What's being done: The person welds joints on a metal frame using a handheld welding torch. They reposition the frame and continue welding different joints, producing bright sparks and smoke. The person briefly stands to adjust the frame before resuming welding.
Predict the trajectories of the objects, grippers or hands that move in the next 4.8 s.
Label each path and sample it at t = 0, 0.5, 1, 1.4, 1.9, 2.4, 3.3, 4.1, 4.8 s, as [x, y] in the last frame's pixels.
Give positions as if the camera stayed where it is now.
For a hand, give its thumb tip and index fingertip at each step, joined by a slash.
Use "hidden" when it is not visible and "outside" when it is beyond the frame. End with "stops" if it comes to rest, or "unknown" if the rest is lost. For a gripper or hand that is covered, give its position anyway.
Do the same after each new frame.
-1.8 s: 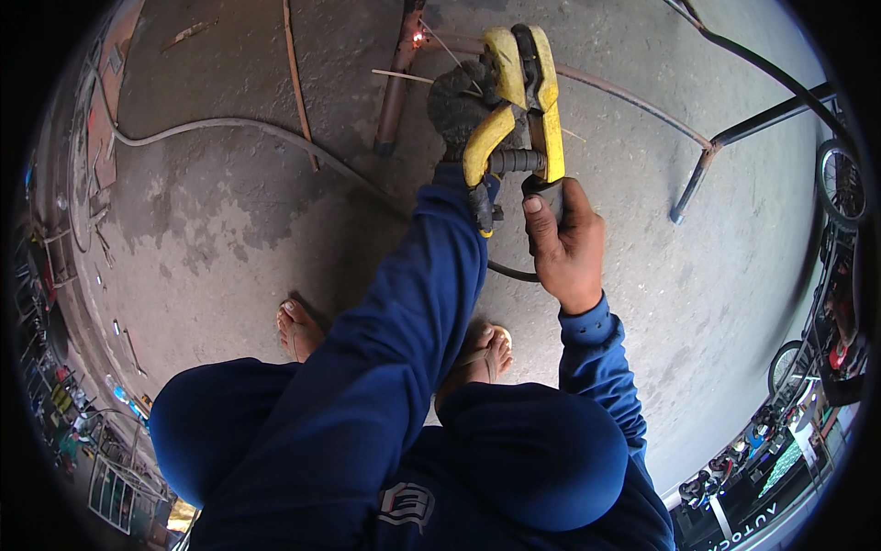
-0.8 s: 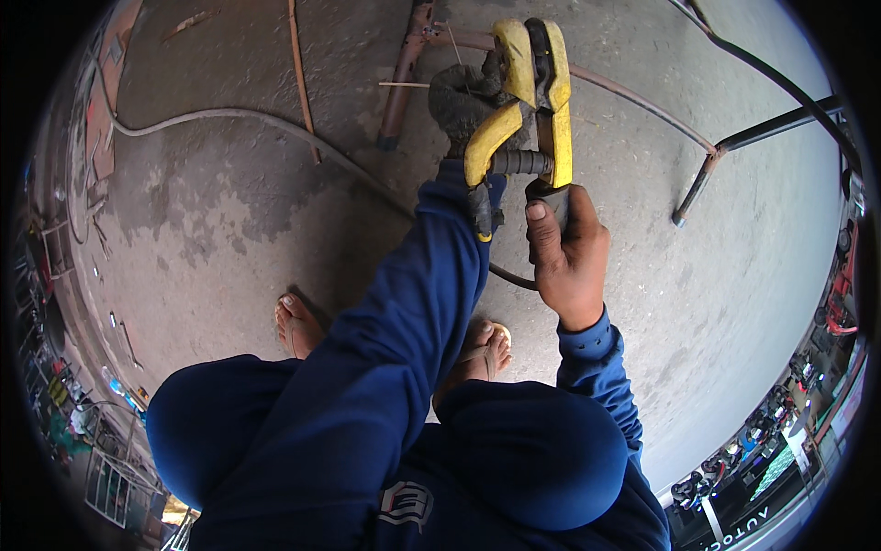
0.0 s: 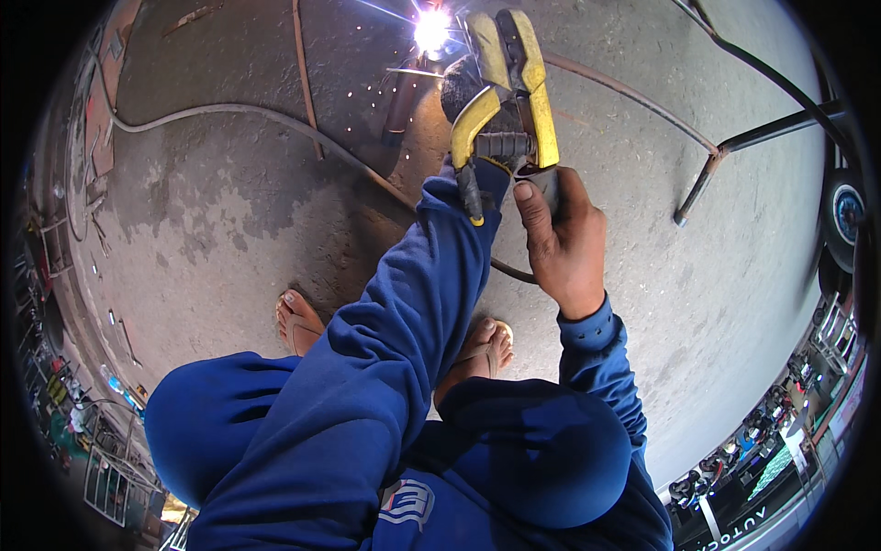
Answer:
yellow electrode holder with cable: [520, 117] [532, 122] [521, 118] [527, 119] [521, 115] [560, 127] [611, 186] [560, 160] [519, 134]
thin welding filler rods: [431, 74] [427, 72] [427, 72] [427, 73] [425, 71] [426, 72] [352, 14] outside [372, 5]
left hand: [489, 64]/[493, 75] [492, 61]/[496, 73] [485, 61]/[490, 75] [487, 60]/[492, 74] [483, 64]/[488, 78] [476, 59]/[483, 73] [343, 56]/[369, 40] [336, 22]/[353, 13] [326, 30]/[363, 24]
right hand: [513, 189]/[539, 194] [525, 191]/[544, 199] [516, 184]/[539, 198] [519, 188]/[540, 198] [514, 182]/[539, 196] [542, 198]/[546, 204] [598, 211]/[572, 215] [564, 202]/[534, 202] [513, 182]/[507, 199]

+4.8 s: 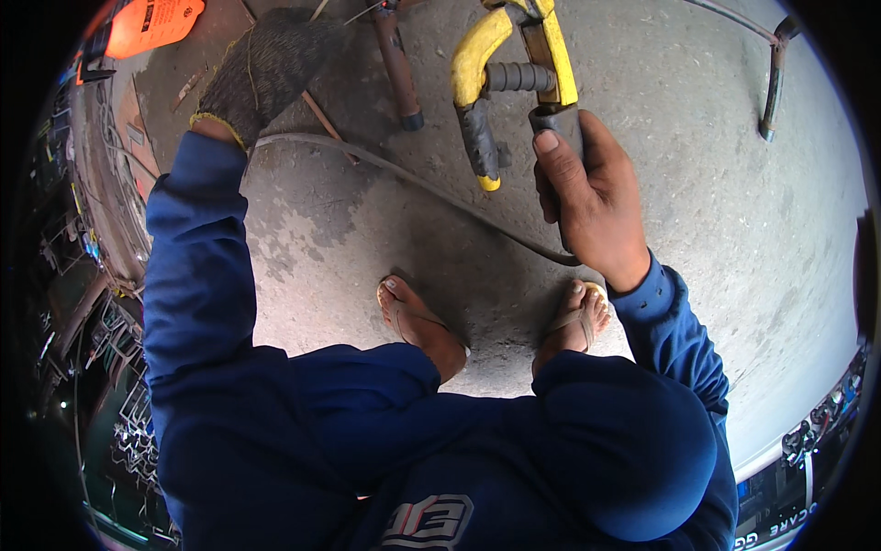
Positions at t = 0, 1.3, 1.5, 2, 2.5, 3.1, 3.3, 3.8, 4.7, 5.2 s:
yellow electrode holder with cable: [526, 76] [518, 80] [518, 79] [523, 86] [511, 86] [528, 92] [516, 88] [511, 86] stops
thin welding filler rods: [322, 11] [340, 20] [343, 16] [339, 18] [337, 20] [336, 20] [334, 21] [336, 18] [321, 22] [324, 19]
left hand: [294, 54]/[325, 31] [326, 55]/[331, 36] [327, 55]/[341, 39] [315, 56]/[327, 38] [312, 59]/[327, 42] [316, 60]/[329, 42] [307, 65]/[328, 37] [308, 64]/[328, 38] [320, 44]/[306, 26] [314, 35]/[314, 20]
right hand: [534, 136]/[545, 154] [525, 135]/[533, 148] [528, 132]/[532, 147] [529, 142]/[535, 149] [517, 143]/[528, 158] [528, 143]/[529, 151] [522, 143]/[530, 152] [514, 142]/[528, 155] stops

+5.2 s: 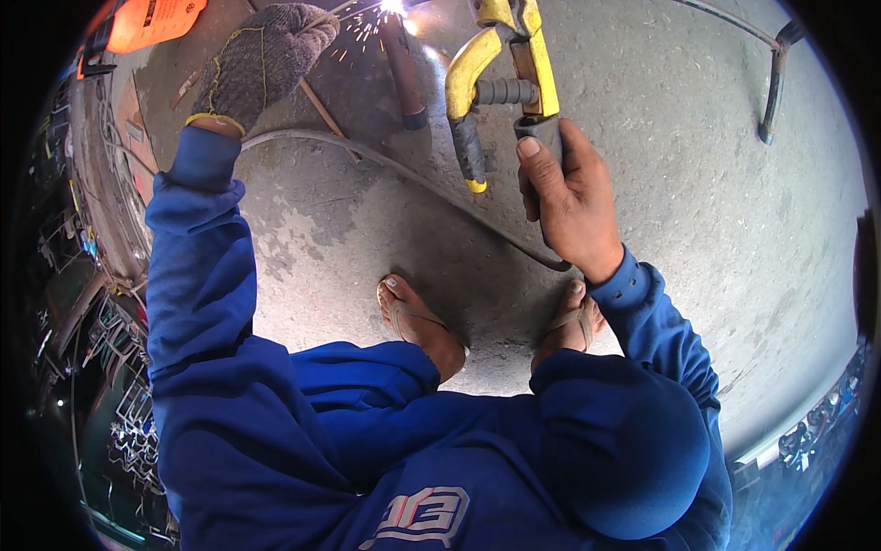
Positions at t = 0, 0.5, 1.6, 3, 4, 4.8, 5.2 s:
left hand: [318, 32]/[318, 17] [313, 39]/[294, 21] [316, 62]/[343, 26] [312, 55]/[342, 29] [310, 53]/[331, 29] [315, 52]/[336, 26] [318, 47]/[335, 25]
right hand: [517, 143]/[530, 157] [529, 140]/[529, 151] [513, 143]/[522, 150] [509, 138]/[519, 145] stops

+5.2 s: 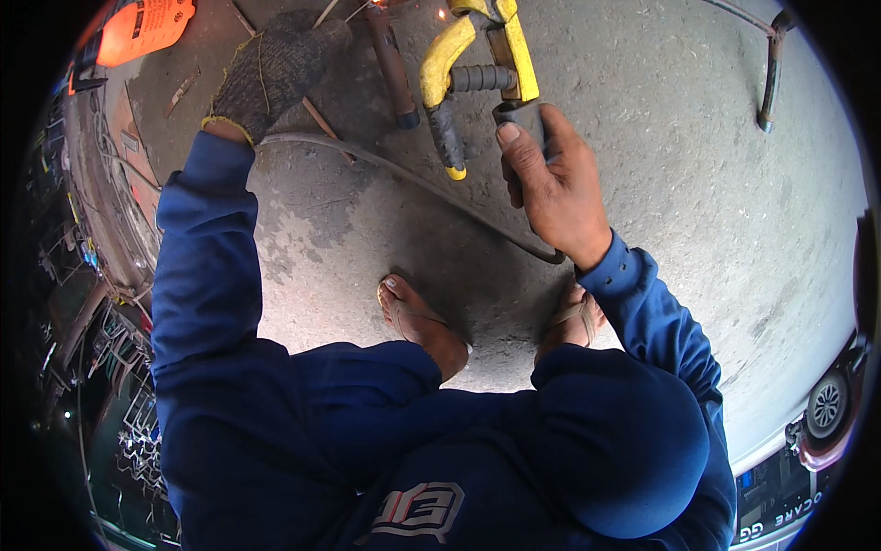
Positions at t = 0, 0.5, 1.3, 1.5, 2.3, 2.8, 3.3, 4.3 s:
yellow electrode holder with cable: [490, 76] [501, 83] [489, 83] [489, 85] [481, 94] [479, 91] [491, 86] [482, 81]
left hand: [308, 50]/[324, 27] [304, 59]/[323, 31] [320, 59]/[352, 35] [326, 63]/[344, 35] [325, 32]/[312, 30] [324, 32]/[321, 35] [332, 28]/[323, 25] [310, 48]/[324, 35]
right hand: [497, 131]/[512, 140] [503, 134]/[510, 143] [495, 135]/[507, 146] [496, 135]/[501, 143] [485, 144]/[489, 160] [484, 140]/[483, 158] stops

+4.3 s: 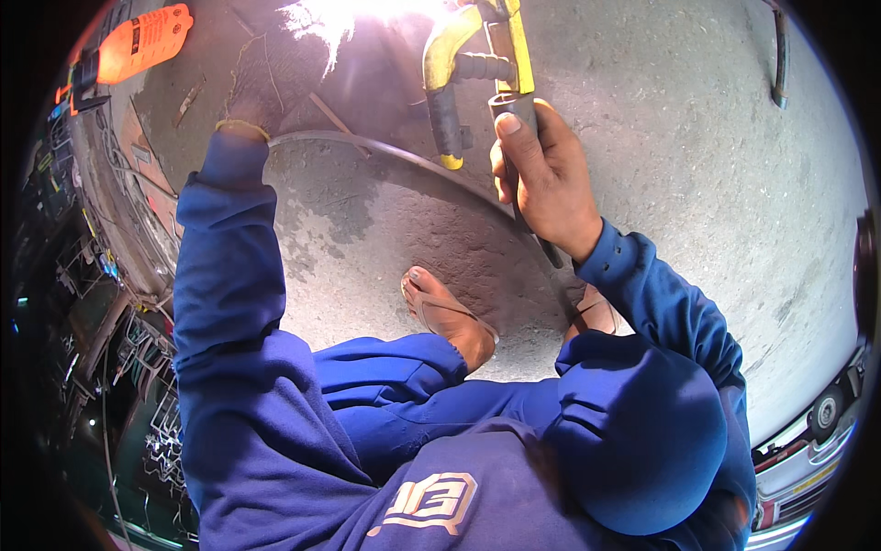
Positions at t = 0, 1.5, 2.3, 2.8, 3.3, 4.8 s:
yellow electrode holder with cable: [490, 66] [485, 67] [525, 58] [494, 60] [485, 59] [531, 63]
left hand: [313, 47]/[326, 32] [323, 42]/[334, 17] [337, 32]/[332, 26] stops
right hand: [498, 114]/[501, 139] [493, 117]/[495, 140] [534, 110]/[532, 122] [504, 111]/[514, 132] [495, 107]/[504, 132] [535, 115]/[534, 128]

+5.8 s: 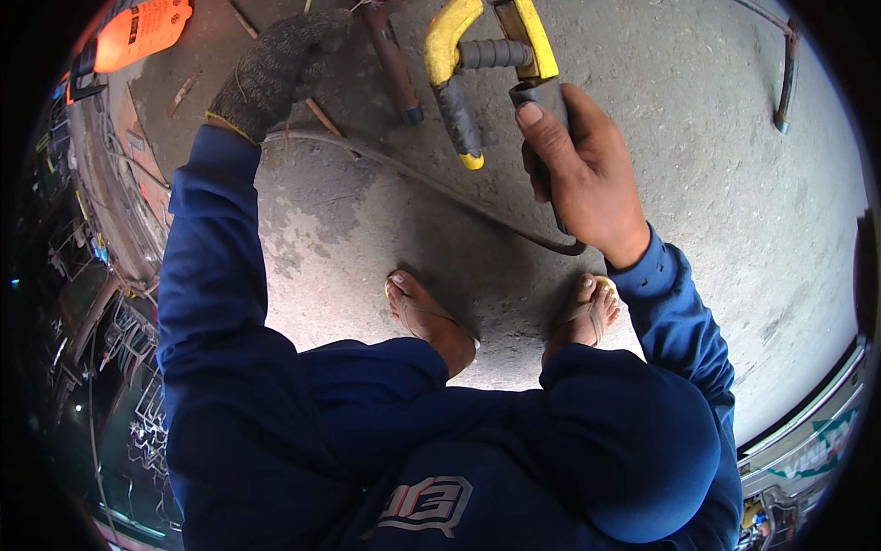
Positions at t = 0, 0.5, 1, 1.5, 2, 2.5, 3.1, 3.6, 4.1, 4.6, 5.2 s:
yellow electrode holder with cable: [502, 56] [490, 58] [490, 59] [488, 59] [488, 59] [494, 62] [489, 64] [490, 62] [496, 60] [484, 62] [490, 65]
thin welding filler rods: [308, 7] [334, 11] [322, 9] [319, 8] [318, 7] [315, 9] [313, 10] [308, 9] hidden hidden hidden
left hand: [310, 52]/[326, 34] [343, 76]/[364, 30] [322, 44]/[342, 29] [319, 32]/[340, 28] [323, 56]/[349, 18] [320, 56]/[349, 23] [314, 62]/[355, 22] [303, 52]/[337, 25] [301, 57]/[326, 25] [311, 50]/[330, 29] [294, 49]/[319, 20]
right hand: [515, 111]/[531, 126] [503, 115]/[523, 125] stops

